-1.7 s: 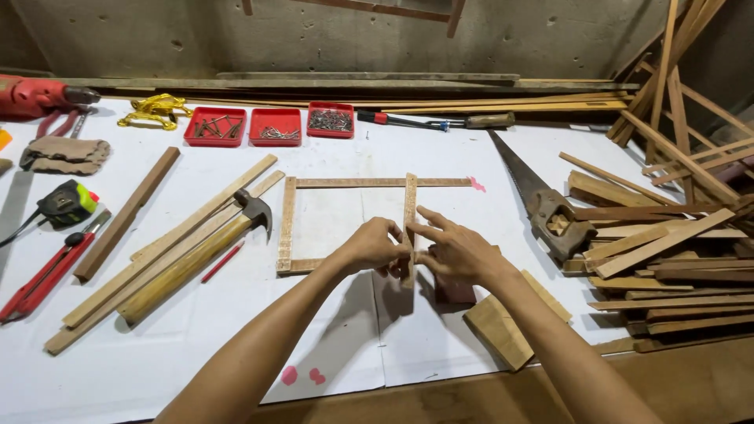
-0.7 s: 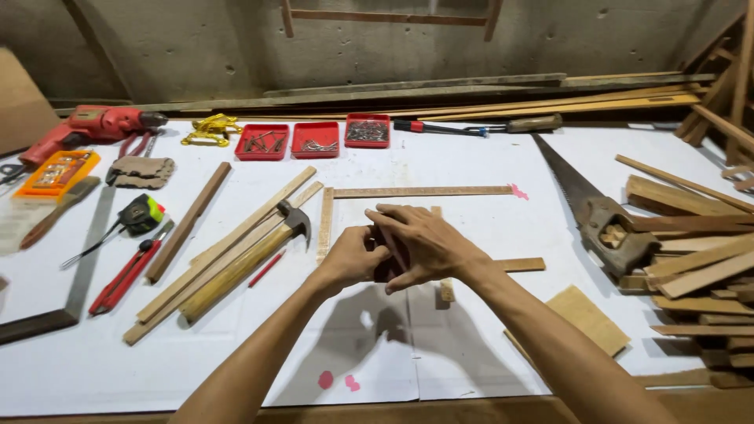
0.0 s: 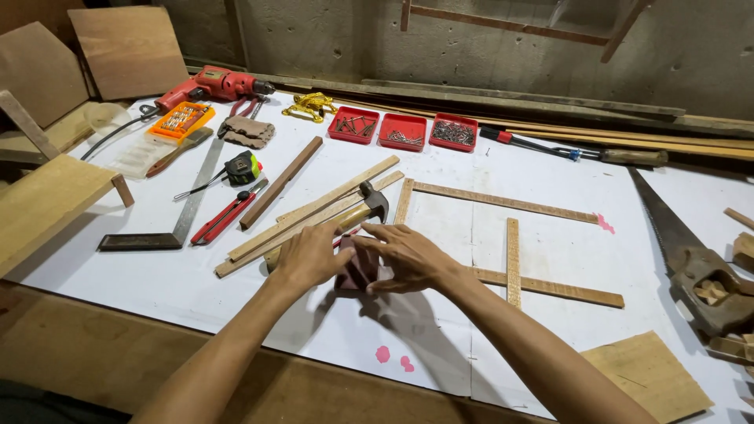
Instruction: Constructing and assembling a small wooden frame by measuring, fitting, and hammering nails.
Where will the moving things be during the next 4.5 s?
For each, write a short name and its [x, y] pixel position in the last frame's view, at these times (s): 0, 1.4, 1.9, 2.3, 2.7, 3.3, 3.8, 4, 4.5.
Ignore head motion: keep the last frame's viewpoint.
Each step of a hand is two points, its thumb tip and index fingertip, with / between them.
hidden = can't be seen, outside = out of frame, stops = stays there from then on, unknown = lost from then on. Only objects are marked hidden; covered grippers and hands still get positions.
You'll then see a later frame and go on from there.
short wooden strip: [514, 261] [552, 203] [589, 169] [610, 176] [635, 199] [635, 226] [637, 229] [635, 232] [644, 232]
maroon sandpaper: [357, 271] [365, 240] stops
left hand: [351, 257]/[339, 236] [539, 214]/[529, 216] [572, 187]/[562, 188] [593, 203]/[584, 200] [612, 218]/[601, 215] [607, 233]/[598, 234] [612, 235]/[603, 235] [612, 236]/[605, 236] [614, 237]/[597, 236]
right hand: [370, 297]/[352, 234] [548, 239]/[548, 193] [585, 218]/[596, 170] [611, 233]/[612, 187] [634, 249]/[623, 208] [621, 249]/[613, 221] [635, 246]/[620, 227] [628, 246]/[618, 225] [612, 281]/[611, 229]

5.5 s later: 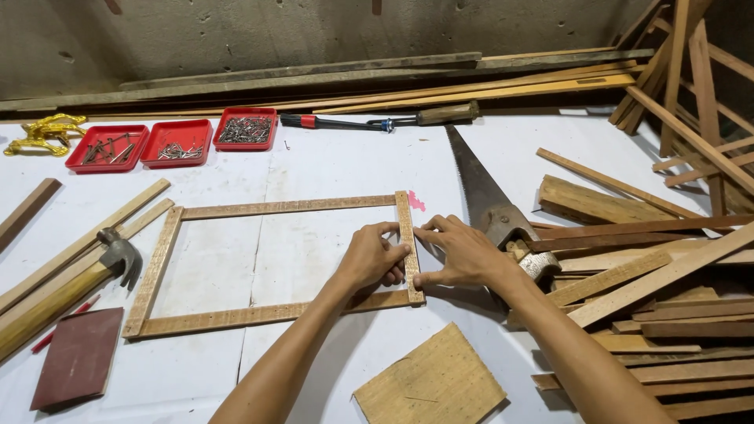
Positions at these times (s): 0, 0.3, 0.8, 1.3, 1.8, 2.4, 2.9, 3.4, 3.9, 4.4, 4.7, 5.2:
left hand: [405, 248]/[400, 227] [407, 250]/[401, 225] [418, 294]/[396, 287] [417, 309]/[403, 298] [420, 314]/[402, 298] [385, 206]/[379, 190] [380, 197]/[379, 194] [378, 203]/[378, 203] [342, 232]/[334, 234] [203, 271]/[190, 267] [181, 231]/[171, 224] [202, 131]/[200, 136]
right hand: [413, 291]/[417, 231] [417, 296]/[418, 234] [423, 290]/[413, 241] [422, 292]/[413, 243] [418, 289]/[412, 239] [391, 218]/[408, 196] [394, 220]/[410, 206] [398, 213]/[404, 212] [369, 219]/[384, 200] [249, 260]/[257, 242] [234, 215]/[241, 203] [245, 130]/[245, 128]

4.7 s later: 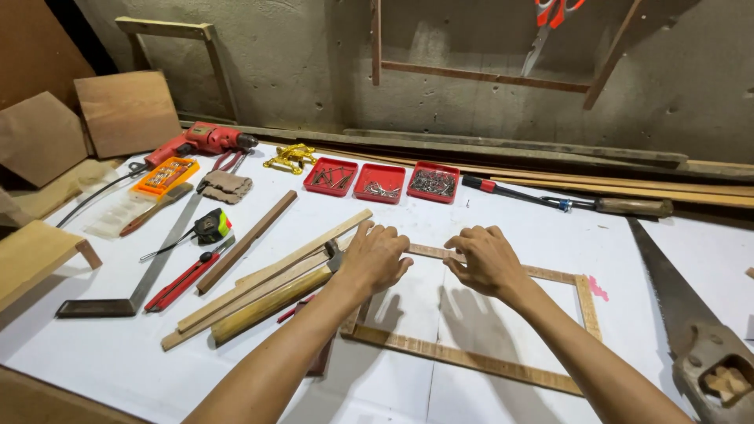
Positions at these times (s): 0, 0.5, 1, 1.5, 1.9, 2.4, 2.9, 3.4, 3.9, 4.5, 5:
claw hammer with wooden handle: [280, 299] [280, 299] [280, 299] [280, 299] [280, 299] [280, 299] [280, 299] [280, 299] [282, 302] [316, 296] [301, 314]
small metal nail: hidden hidden hidden hidden [437, 170] [427, 255] [423, 319] hidden hidden hidden hidden
small metal nail: hidden hidden hidden hidden hidden [424, 264] [415, 302] stops
left hand: [409, 262]/[401, 254] [419, 182]/[415, 185] [430, 184]/[430, 185] [431, 181]/[434, 178] [432, 186]/[432, 186] [418, 260]/[418, 258] [395, 322]/[393, 322] [328, 305]/[322, 300] [324, 280]/[317, 264] [350, 282]/[338, 277] [349, 300]/[337, 295]
right hand: [446, 260]/[450, 250] [450, 188]/[449, 186] [445, 191]/[441, 187] [445, 182]/[443, 180] [439, 188]/[443, 186] [431, 265]/[433, 261] [433, 312]/[427, 306] [358, 298]/[359, 281] [333, 272]/[330, 265] [392, 291]/[391, 289] [414, 294]/[418, 297]

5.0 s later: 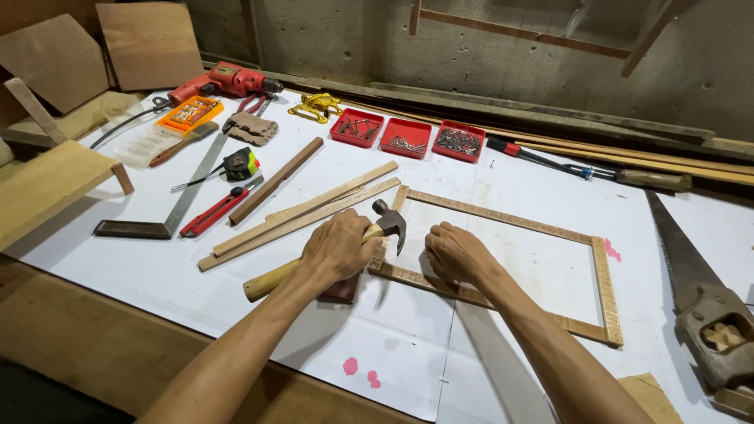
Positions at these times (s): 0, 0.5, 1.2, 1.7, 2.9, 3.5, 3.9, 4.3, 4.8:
short wooden strip: [607, 291] [607, 291] [607, 291] [607, 291] [608, 273] [609, 269] [606, 278] [605, 276] [606, 270]
claw hammer with wooden handle: [324, 258] [422, 265] [546, 291] [545, 293] [568, 298] [577, 297] [571, 306] [571, 304] [574, 300]
small metal nail: hidden [551, 279] [643, 331] [636, 330] [643, 324] stops
left hand: [378, 243]/[365, 239] [493, 268]/[476, 262] [604, 295]/[573, 310] [603, 296]/[575, 310] [594, 308]/[626, 290] [601, 309]/[633, 294] [591, 315]/[619, 300] [592, 315]/[613, 308] [597, 313]/[618, 299]
right hand: [434, 248]/[439, 251] [542, 278]/[532, 270] [628, 328]/[622, 325] [620, 332]/[617, 324] [607, 306]/[601, 288] [607, 314]/[607, 273] [604, 314]/[599, 286] [605, 313]/[601, 284] [605, 316]/[604, 273]

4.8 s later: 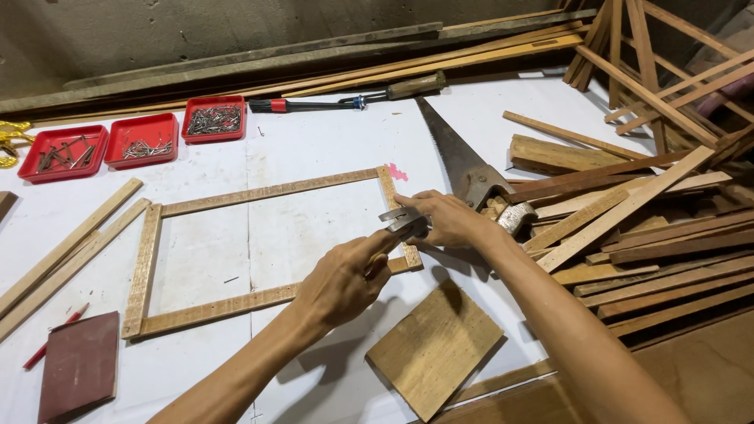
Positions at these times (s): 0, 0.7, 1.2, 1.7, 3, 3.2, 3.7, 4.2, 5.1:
short wooden strip: [394, 205] [396, 208] [396, 210] [397, 214] stops
claw hammer with wooden handle: [372, 253] [373, 255] [377, 255] [370, 265] [338, 334] stops
left hand: [382, 265]/[395, 240] [383, 273]/[393, 246] [387, 271]/[399, 245] [379, 282]/[394, 255] [380, 280]/[370, 271] [378, 275]/[367, 270] [376, 275]/[367, 272] [376, 273]/[366, 269] [381, 278]/[371, 270]
right hand: [407, 250]/[394, 209] [415, 250]/[398, 220] [414, 258]/[397, 218] [409, 245]/[397, 223] [418, 269]/[406, 246] [420, 264]/[404, 247] [419, 262]/[407, 241] [419, 262]/[408, 239] [415, 270]/[416, 249]

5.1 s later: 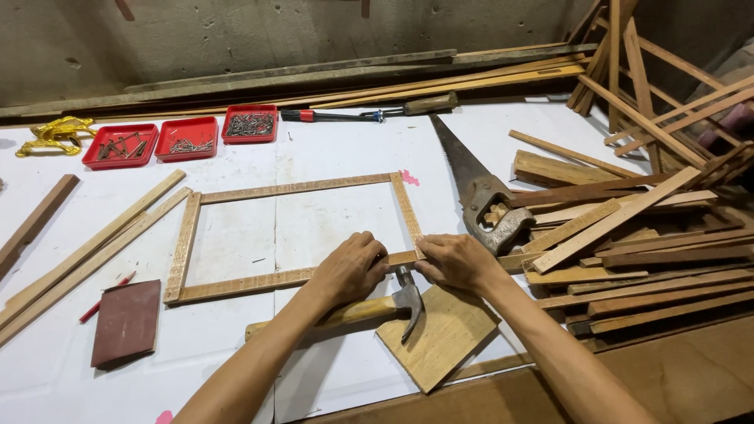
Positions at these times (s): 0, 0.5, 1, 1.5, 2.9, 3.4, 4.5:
small metal nail: [258, 260] [258, 260] [258, 260] hidden [404, 167] stops
left hand: [388, 266]/[380, 260] [352, 273]/[349, 268] [241, 262]/[243, 263] [243, 274]/[243, 275] [386, 181]/[382, 168] [389, 176]/[385, 171] [389, 176]/[392, 168]
right hand: [419, 264]/[421, 245] [380, 254]/[382, 235] [270, 257]/[268, 253] [253, 260]/[268, 261] [408, 174]/[407, 169] [396, 185]/[409, 180] [412, 169]/[409, 168]

